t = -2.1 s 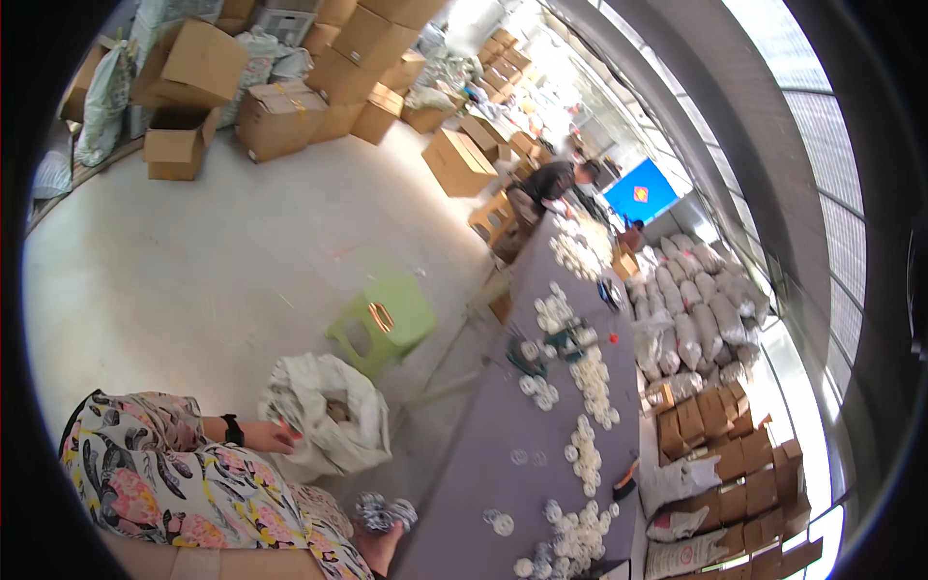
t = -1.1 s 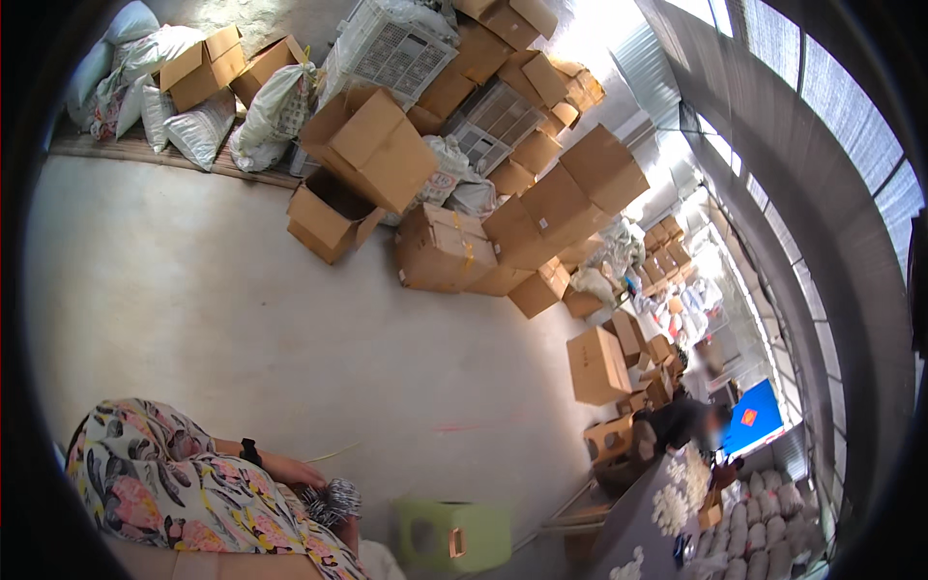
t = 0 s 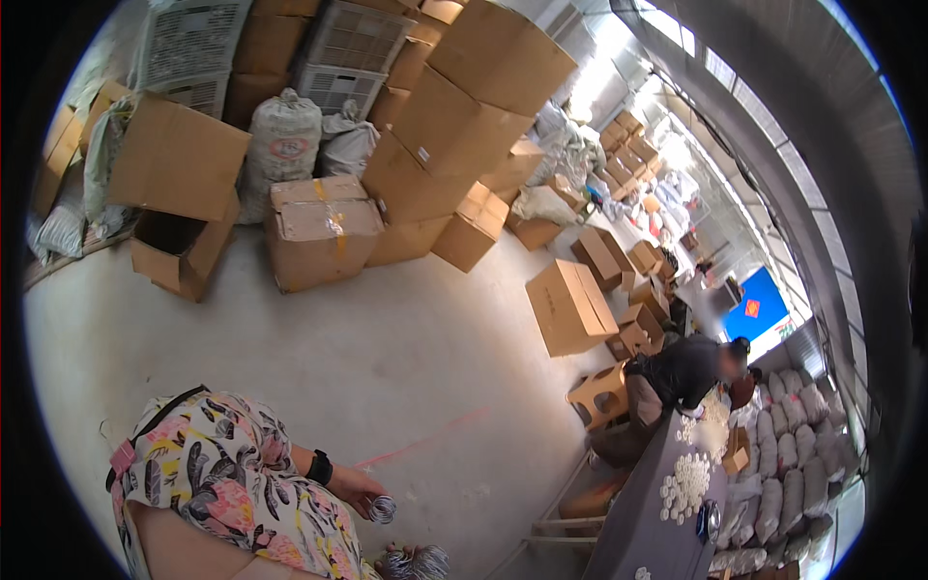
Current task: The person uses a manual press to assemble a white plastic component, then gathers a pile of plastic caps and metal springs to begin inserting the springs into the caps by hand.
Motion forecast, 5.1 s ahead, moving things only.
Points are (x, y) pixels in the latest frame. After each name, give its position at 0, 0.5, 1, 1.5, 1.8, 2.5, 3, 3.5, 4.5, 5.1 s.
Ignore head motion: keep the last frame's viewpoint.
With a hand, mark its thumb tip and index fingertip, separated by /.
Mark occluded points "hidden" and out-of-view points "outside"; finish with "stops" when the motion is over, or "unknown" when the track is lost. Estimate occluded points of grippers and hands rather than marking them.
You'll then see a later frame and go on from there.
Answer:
tangled bunch of metal springs: (413, 563) (502, 543) (558, 533) (570, 538) (566, 572) outside outside outside outside outside
small clump of metal springs: (381, 509) (506, 513) (533, 531) (556, 545) (568, 552) outside outside outside outside hidden
left hand: (388, 498)/(389, 510) (505, 521)/(501, 512) (554, 517)/(541, 520) (577, 529)/(561, 532) (571, 554)/(562, 556) outside outside outside outside outside
right hand: (369, 503)/(375, 488) (477, 513)/(479, 501) (540, 498)/(538, 488) (569, 523)/(569, 519) (564, 572)/(566, 566) outside outside outside outside outside

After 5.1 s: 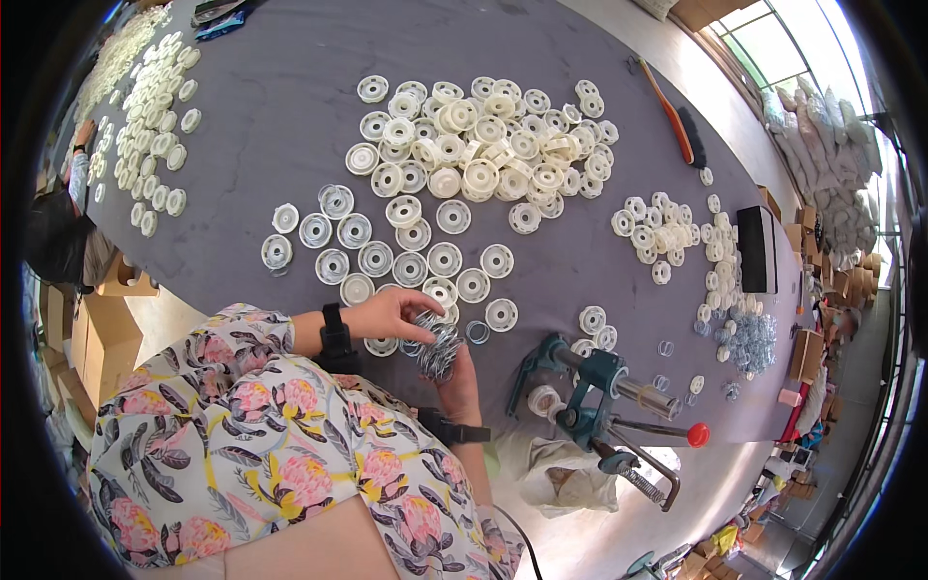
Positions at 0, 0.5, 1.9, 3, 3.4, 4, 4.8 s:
tangled bunch of metal springs: (436, 345) (431, 337) (409, 342) (378, 319) (369, 309) (410, 345) (400, 340)
left hand: (427, 339)/(438, 316) (422, 319)/(429, 310) (395, 320)/(398, 317) (311, 260)/(326, 271) (344, 319)/(359, 296) (373, 335)/(392, 312) (397, 338)/(399, 327)
right hand: (466, 343)/(440, 331) (440, 338)/(442, 324) (448, 333)/(439, 334) (409, 299)/(392, 301) (403, 295)/(395, 295) (439, 321)/(429, 322) (428, 323)/(417, 320)

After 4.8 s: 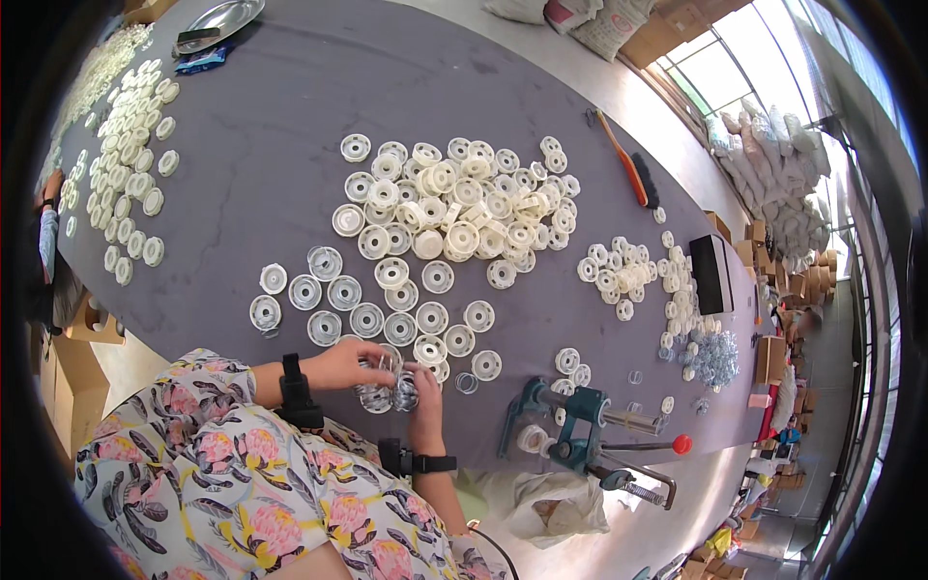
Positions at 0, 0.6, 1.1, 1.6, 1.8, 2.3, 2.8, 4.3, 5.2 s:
tangled bunch of metal springs: (392, 390) (396, 393) (386, 399) (377, 400) (384, 396) (375, 407) (390, 408) (443, 403) (429, 391)
left hand: (391, 388)/(390, 377) (389, 380)/(387, 382) (395, 363)/(385, 400) (385, 375)/(386, 399) (376, 402)/(396, 373) (374, 409)/(377, 422) (409, 377)/(399, 405) (422, 323)/(414, 320) (423, 411)/(440, 375)
right hand: (417, 372)/(405, 370) (399, 397)/(422, 376) (418, 390)/(435, 369) (403, 399)/(410, 370) (397, 397)/(411, 374) (398, 395)/(409, 367) (429, 397)/(425, 372) (432, 394)/(437, 387) (450, 390)/(444, 378)

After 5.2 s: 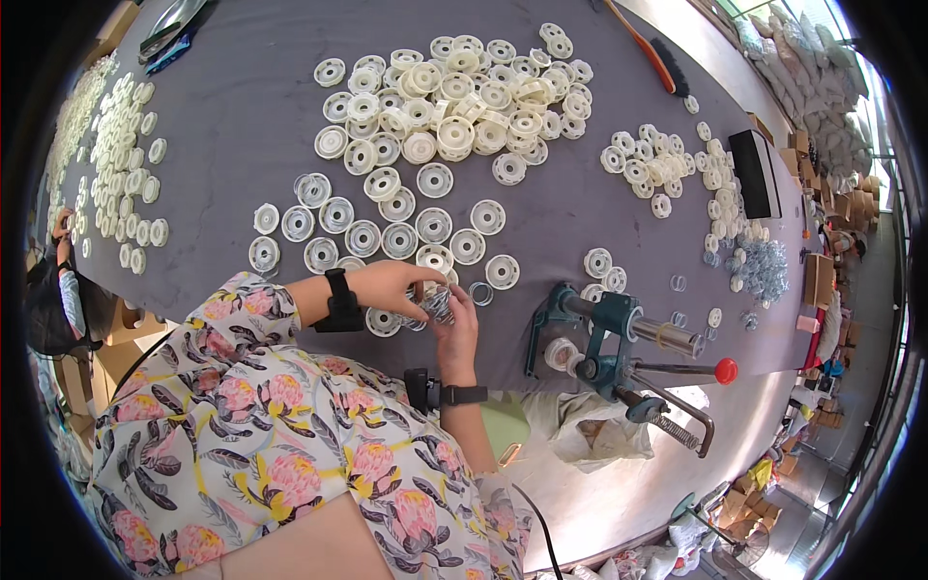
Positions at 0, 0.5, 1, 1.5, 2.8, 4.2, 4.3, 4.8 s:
tangled bunch of metal springs: (435, 302) (411, 304) (400, 308) (409, 319) (423, 325) (419, 322) (419, 321) (443, 322)
left hand: (425, 323)/(444, 283) (410, 317)/(416, 287) (397, 310)/(409, 287) (410, 277)/(414, 278) (411, 325)/(397, 301) (409, 326)/(401, 305) (409, 318)/(397, 302) (374, 311)/(354, 302)
right hand: (459, 299)/(453, 286) (444, 304)/(437, 295) (421, 315)/(430, 295) (432, 305)/(420, 299) (443, 317)/(433, 311) (431, 345)/(437, 318) (429, 346)/(436, 318) (440, 331)/(459, 310)

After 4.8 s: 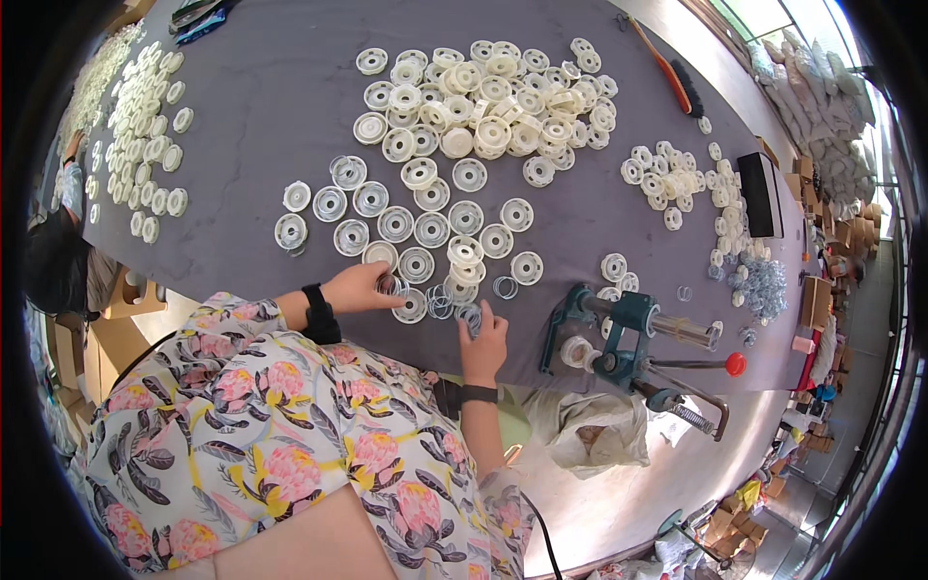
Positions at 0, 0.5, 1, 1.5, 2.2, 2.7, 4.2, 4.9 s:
left hand: (402, 299)/(380, 288) (395, 313)/(393, 283) (394, 323)/(413, 291) (388, 314)/(402, 297) (398, 320)/(416, 299) (393, 318)/(416, 302) (409, 191)/(418, 161) (401, 220)/(412, 200)
right hand: (461, 324)/(482, 305) (488, 325)/(514, 315) (425, 308)/(418, 295) (413, 323)/(414, 307) (433, 332)/(449, 313) (431, 321)/(447, 302) (433, 306)/(434, 297) (490, 328)/(509, 320)

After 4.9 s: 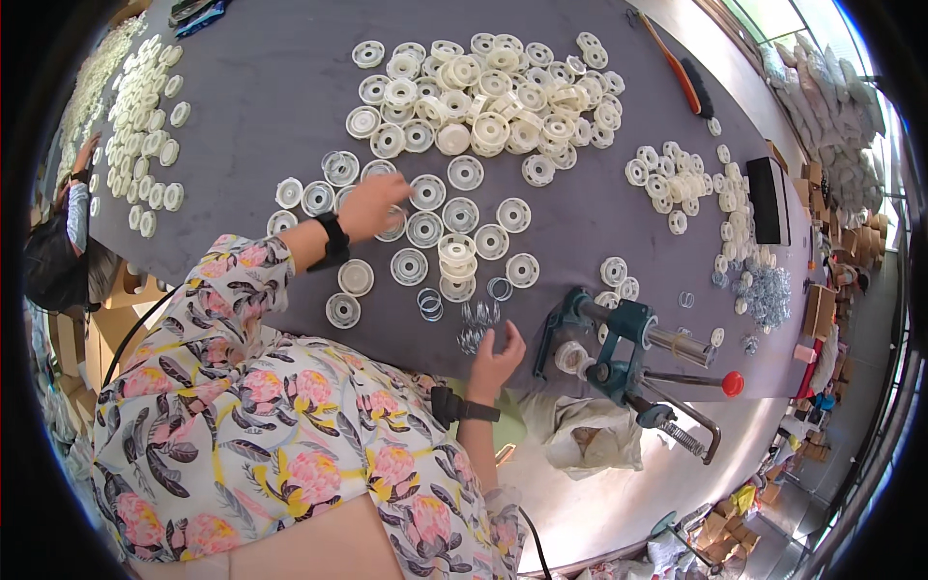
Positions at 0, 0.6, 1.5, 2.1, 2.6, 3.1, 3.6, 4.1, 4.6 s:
tangled bunch of metal springs: (477, 325) (481, 318) (452, 300) (437, 306) (435, 313) (446, 312) (447, 310) (418, 304) (427, 299)
left hand: (400, 218)/(412, 198) (455, 322)/(477, 305) (437, 298)/(456, 276) (426, 276)/(408, 303) (430, 261)/(417, 264) (443, 240)/(439, 212) (432, 305)/(429, 295) (421, 283)/(418, 307) (431, 270)/(428, 281)
right hand: (487, 331)/(507, 324) (476, 334)/(503, 325) (469, 310)/(469, 298) (448, 306)/(450, 292) (445, 306)/(435, 298) (468, 313)/(456, 307) (459, 302)/(443, 300) (487, 311)/(500, 300) (512, 257)/(514, 247)

